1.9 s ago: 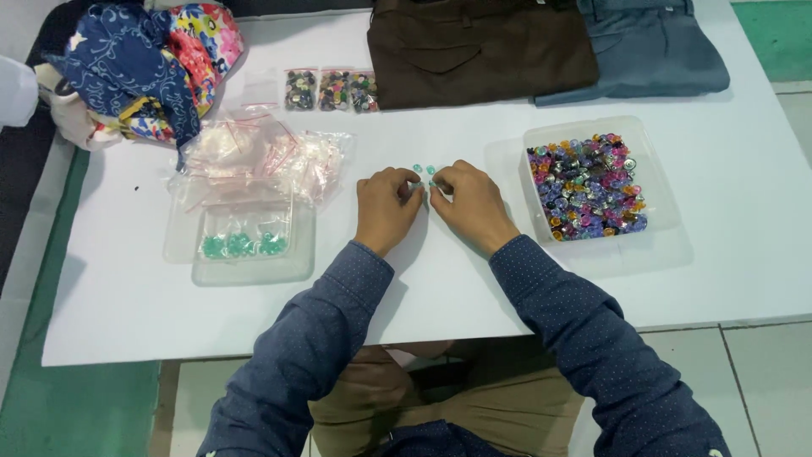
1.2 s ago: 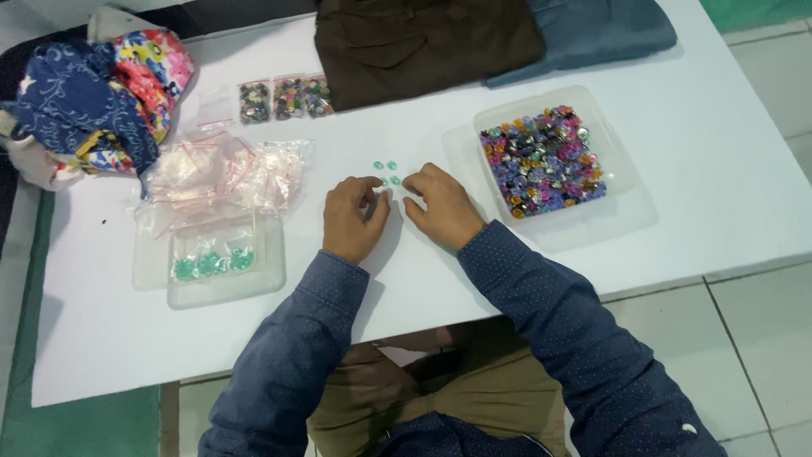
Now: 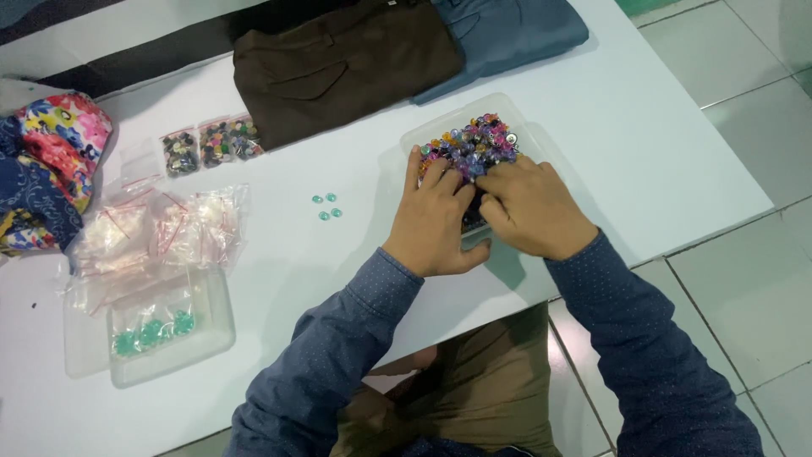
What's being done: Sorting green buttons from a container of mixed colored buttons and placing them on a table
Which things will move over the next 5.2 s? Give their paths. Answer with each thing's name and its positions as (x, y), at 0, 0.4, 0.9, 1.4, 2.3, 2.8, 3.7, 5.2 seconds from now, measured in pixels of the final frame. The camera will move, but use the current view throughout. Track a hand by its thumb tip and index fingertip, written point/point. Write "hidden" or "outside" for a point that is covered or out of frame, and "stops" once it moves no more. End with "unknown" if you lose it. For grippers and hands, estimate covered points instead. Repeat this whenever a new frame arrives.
left hand: (482, 245)/(470, 193) (476, 239)/(463, 170) (494, 227)/(466, 164) (511, 243)/(475, 173) (445, 159)/(458, 144) (455, 166)/(472, 145) (446, 172)/(466, 162) (450, 170)/(461, 160)
right hand: (481, 199)/(484, 203) (497, 187)/(472, 162) (491, 166)/(461, 146) (518, 170)/(482, 160) (521, 167)/(502, 154) (492, 153)/(485, 137) (510, 181)/(478, 159) (499, 200)/(479, 180)

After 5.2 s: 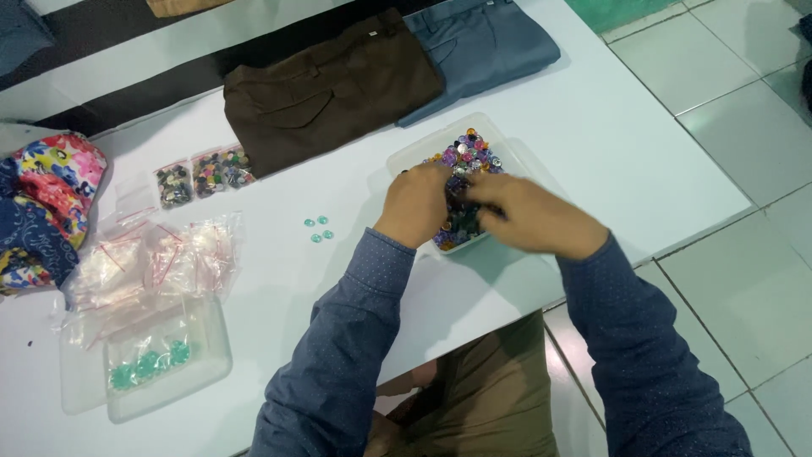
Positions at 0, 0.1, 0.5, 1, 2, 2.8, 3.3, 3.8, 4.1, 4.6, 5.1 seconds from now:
left hand: (436, 191)/(446, 180) (442, 195)/(454, 187) (421, 173)/(426, 161) (425, 171)/(438, 164) (431, 189)/(445, 184) (405, 183)/(418, 169) (422, 185)/(437, 168) (427, 177)/(438, 166) (446, 193)/(454, 181) (439, 175)/(448, 163) (425, 181)/(434, 171)
right hand: (482, 217)/(463, 199) (492, 185)/(474, 167) (465, 193)/(443, 166) (472, 225)/(459, 228) (484, 220)/(480, 218) (450, 222)/(442, 216) (480, 178)/(465, 160) (467, 183)/(461, 181) (478, 193)/(473, 186) (476, 156)/(468, 141) (476, 168)/(465, 160)

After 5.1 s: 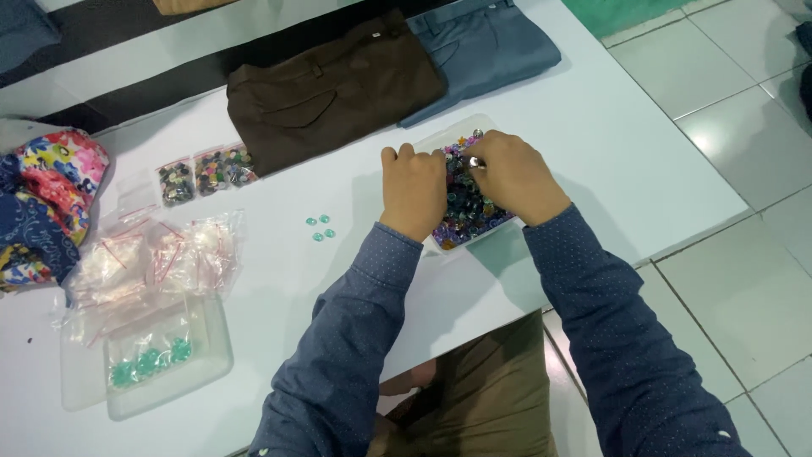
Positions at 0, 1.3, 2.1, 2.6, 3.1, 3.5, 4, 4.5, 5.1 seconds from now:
left hand: (427, 180)/(436, 170) (419, 189)/(435, 174) (425, 183)/(437, 168) (449, 195)/(459, 184) (385, 218)/(385, 198) (314, 259)/(316, 253) (319, 255)/(317, 249) (322, 261)/(314, 257) (471, 286)/(456, 241)
right hand: (478, 168)/(467, 160) (468, 211)/(455, 201) (471, 188)/(463, 175) (485, 177)/(473, 178) (404, 204)/(403, 201) (333, 244)/(323, 240) (330, 253)/(325, 250) (342, 262)/(337, 249) (478, 270)/(499, 231)

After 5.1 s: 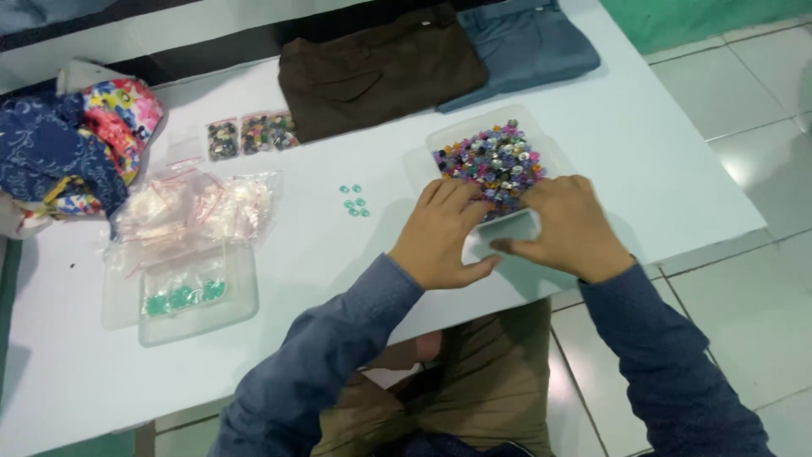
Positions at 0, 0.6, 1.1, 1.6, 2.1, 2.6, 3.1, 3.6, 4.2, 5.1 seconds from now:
left hand: (491, 257)/(483, 213) (511, 239)/(494, 178) (481, 160)/(499, 138) (479, 178)/(503, 175) (458, 153)/(483, 142) (475, 172)/(493, 162) (508, 154)/(516, 150) (485, 162)/(484, 157) (481, 156)/(486, 154) (465, 164)/(474, 150)
right hand: (498, 245)/(522, 212) (513, 220)/(507, 163) (497, 189)/(486, 162) (546, 173)/(516, 154) (461, 192)/(458, 184) (534, 172)/(523, 171) (546, 178)/(527, 169) (540, 175)/(526, 163) (528, 188)/(516, 187) (511, 178)/(504, 150)

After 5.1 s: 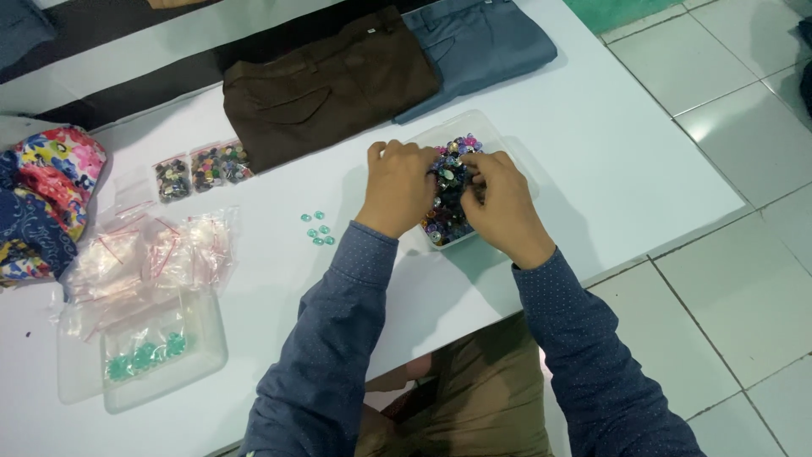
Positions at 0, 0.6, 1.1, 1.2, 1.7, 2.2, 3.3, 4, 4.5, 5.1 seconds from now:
left hand: (426, 178)/(433, 162) (438, 169)/(450, 161) (435, 172)/(437, 168) (432, 169)/(435, 165) (421, 166)/(434, 151) (473, 147)/(468, 143) (411, 151)/(418, 131) (414, 153)/(423, 136) (421, 166)/(431, 154) (428, 181)/(431, 178)
right hand: (473, 190)/(463, 160) (497, 176)/(481, 140) (488, 176)/(472, 154) (480, 180)/(467, 162) (468, 181)/(455, 174) (471, 152)/(467, 143) (428, 199)/(437, 184) (445, 195)/(444, 184) (470, 170)/(460, 157) (463, 163)/(456, 153)

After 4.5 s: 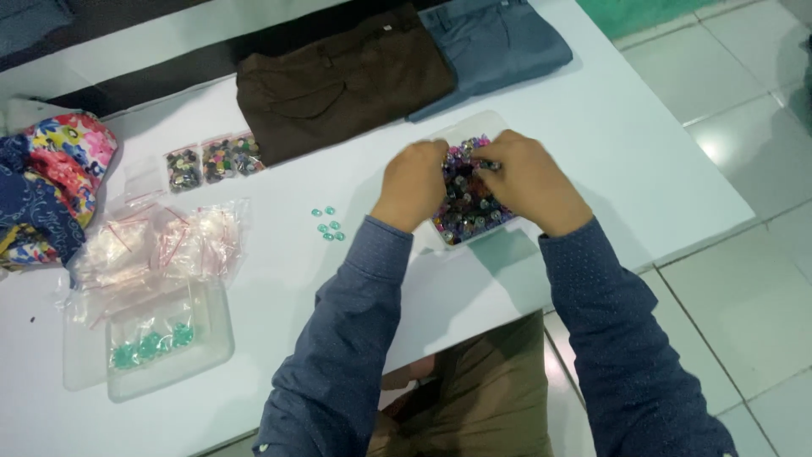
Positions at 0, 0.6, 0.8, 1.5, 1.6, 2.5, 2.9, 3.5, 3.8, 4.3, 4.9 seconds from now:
left hand: (432, 166)/(442, 155) (438, 182)/(441, 179) (444, 177)/(448, 167) (433, 172)/(444, 160) (440, 180)/(450, 166) (438, 176)/(451, 159) (439, 186)/(448, 182) (460, 215)/(468, 216) (462, 190)/(467, 195) (434, 180)/(445, 173) (430, 181)/(441, 169)
right hand: (481, 172)/(471, 159) (474, 165)/(467, 155) (483, 172)/(470, 159) (481, 168)/(472, 158) (491, 171)/(481, 160) (494, 189)/(488, 184) (490, 164)/(483, 160) (481, 178)/(465, 163) (502, 190)/(491, 179) (498, 193)/(501, 184) (480, 173)/(465, 172)

